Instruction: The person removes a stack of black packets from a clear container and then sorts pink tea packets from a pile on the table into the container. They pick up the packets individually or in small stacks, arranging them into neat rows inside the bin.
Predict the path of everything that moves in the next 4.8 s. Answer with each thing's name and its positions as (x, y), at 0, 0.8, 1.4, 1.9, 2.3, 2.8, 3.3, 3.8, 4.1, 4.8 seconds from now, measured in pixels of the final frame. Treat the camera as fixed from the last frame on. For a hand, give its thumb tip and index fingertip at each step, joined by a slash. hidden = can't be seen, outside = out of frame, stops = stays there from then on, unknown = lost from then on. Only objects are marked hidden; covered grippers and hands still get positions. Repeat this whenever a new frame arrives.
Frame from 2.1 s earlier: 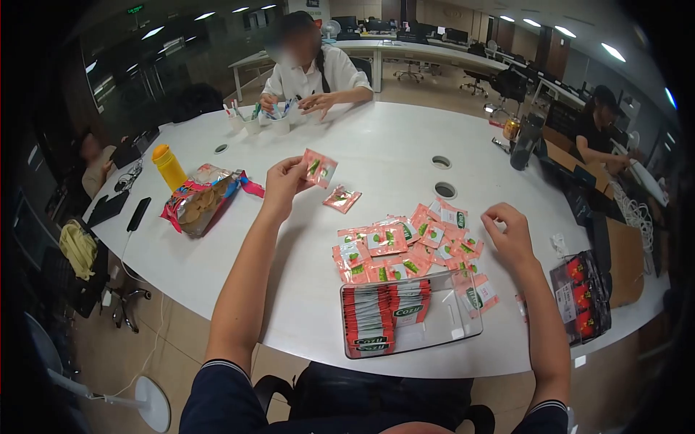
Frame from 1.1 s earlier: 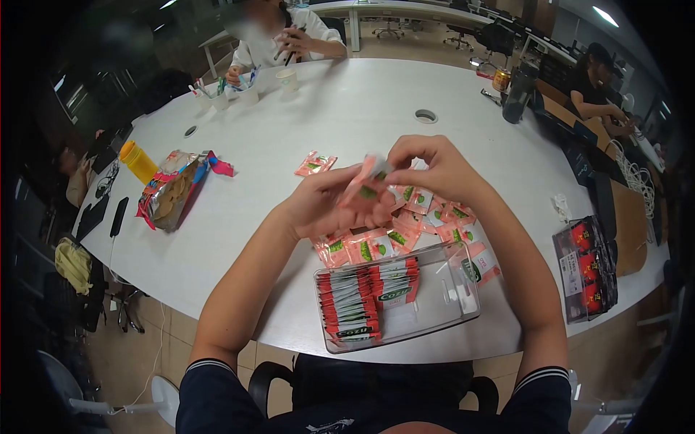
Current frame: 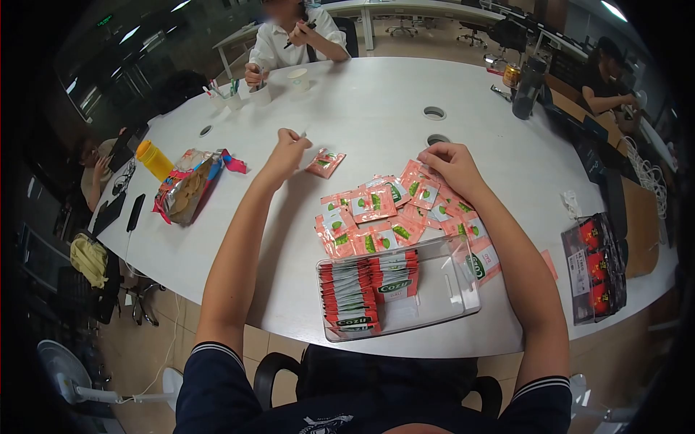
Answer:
stack of pink tea packets: (302, 137) (324, 146) (332, 147) (353, 162) (339, 152) (368, 170) (375, 178) (367, 164) (327, 150) (332, 158)
pair of pink tea packets: (420, 182) (416, 176) (389, 163) (389, 167) (385, 160) (398, 170) (403, 128) (381, 160) hidden hidden
left hand: (310, 141)/(297, 139) (325, 150)/(329, 140) (340, 151)/(344, 140) (378, 169)/(378, 162) (363, 151)/(363, 137) (396, 194)/(389, 154) (380, 191)/(391, 147) (374, 162)/(375, 136) (323, 143)/(334, 120) (309, 136)/(332, 138)
right hand: (422, 157)/(420, 161) (403, 179)/(398, 165) (401, 165)/(398, 167) (401, 159)/(398, 156) (400, 168)/(392, 162) (411, 160)/(416, 164) (411, 137)/(412, 141) (376, 182)/(392, 196) (384, 209)/(391, 183) (417, 146)/(408, 153)

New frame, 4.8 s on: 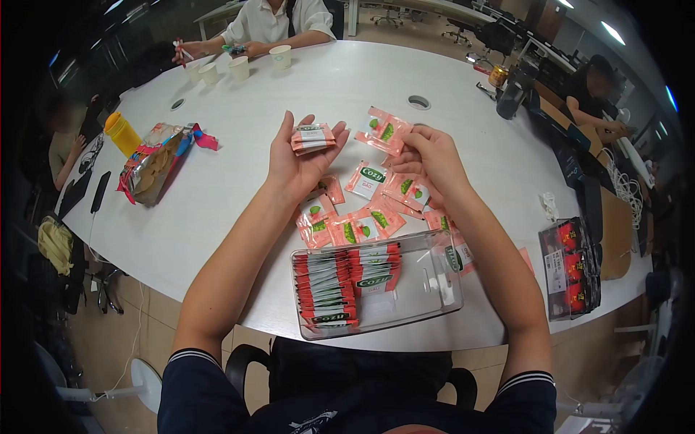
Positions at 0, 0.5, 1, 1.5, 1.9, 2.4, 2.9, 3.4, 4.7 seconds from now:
stack of pink tea packets: (313, 138) (336, 153) (327, 151) (322, 147) (340, 153) (327, 149) (357, 166) (359, 165) (338, 156)
pink tea packet: (383, 130) (362, 142) (310, 123) hidden hidden hidden hidden hidden hidden
pink tea packet: (368, 180) (368, 180) (368, 180) (384, 166) (349, 146) hidden hidden hidden hidden
pink tea packet: (443, 165) (443, 165) (443, 165) (443, 165) (443, 165) (424, 157) (358, 160) hidden hidden
left hand: (291, 113)/(314, 117) (353, 139)/(350, 121) (330, 142)/(326, 108) (324, 120)/(331, 115) (349, 134)/(348, 118) (331, 120)/(337, 122) (366, 163)/(380, 151) (369, 167)/(382, 150) (333, 127)/(343, 127)
right hand: (405, 132)/(395, 139) (375, 151)/(371, 160) (379, 161)/(380, 152) (378, 171)/(384, 168) (376, 163)/(367, 146) (451, 170)/(442, 159) (387, 163)/(349, 147) (355, 209)/(344, 124) (440, 163)/(425, 132)

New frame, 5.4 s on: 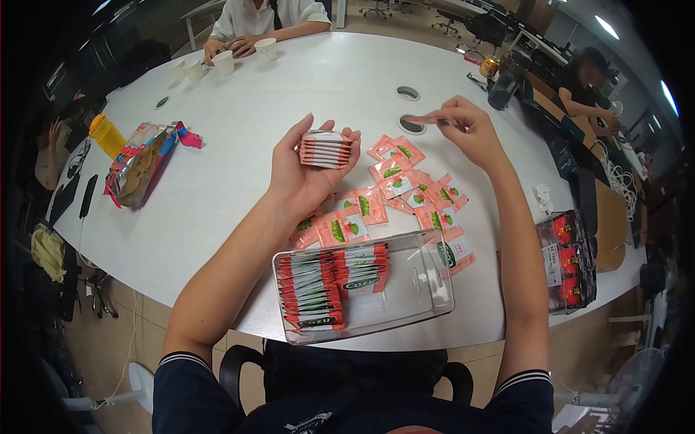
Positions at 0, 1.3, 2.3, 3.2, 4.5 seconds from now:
stack of pink tea packets: (325, 149) (327, 152) (320, 152) (358, 170) (334, 152)
pink tea packet: (426, 119) (327, 142) hidden hidden hidden
pink tea packet: (394, 177) (410, 161) hidden hidden hidden
left hand: (312, 118)/(332, 122) (335, 144)/(340, 126) (323, 139)/(319, 132) (363, 167)/(381, 150) (310, 109)/(347, 119)
right hand: (442, 129)/(430, 120) (416, 158)/(412, 156) (399, 173)/(414, 165) (369, 161)/(363, 131) (390, 137)/(388, 113)

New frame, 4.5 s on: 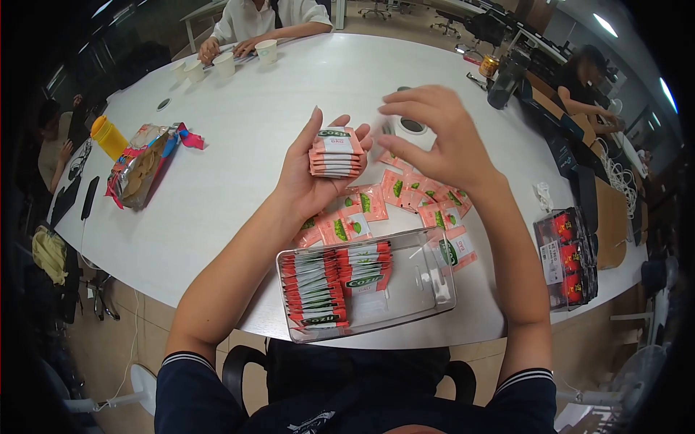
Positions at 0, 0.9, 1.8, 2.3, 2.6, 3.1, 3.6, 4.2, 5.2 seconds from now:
stack of pink tea packets: (337, 152) (333, 149) (360, 160) (416, 245) (385, 300) (355, 294) (372, 299) stops
left hand: (313, 110)/(349, 119) (307, 108)/(333, 119) (372, 189)/(386, 144) (366, 220)/(417, 140) (271, 129)/(386, 81) (354, 383)/(377, 377) (358, 336)/(369, 336) (365, 338)/(372, 335) (364, 338)/(371, 337)
right hand: (392, 136)/(390, 112) (377, 180)/(367, 109) (361, 206)/(348, 133) (462, 209)/(442, 193) (416, 287)/(398, 279) (378, 311)/(357, 285) (404, 308)/(410, 289) (401, 322)/(425, 315) (423, 276)/(403, 275)

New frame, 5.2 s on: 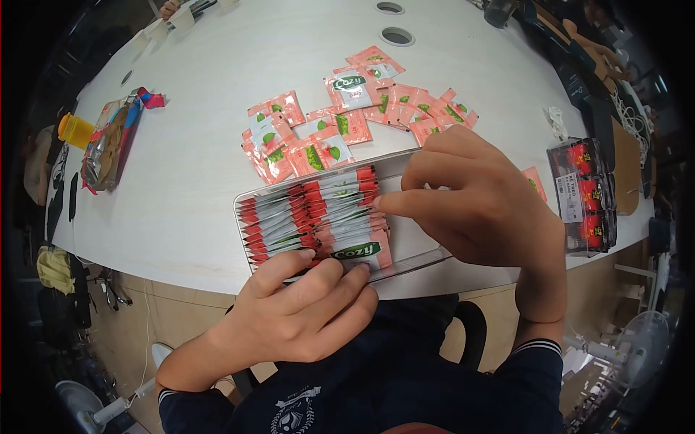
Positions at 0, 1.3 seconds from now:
right hand: (418, 209)/(389, 209) (419, 241)/(394, 238)

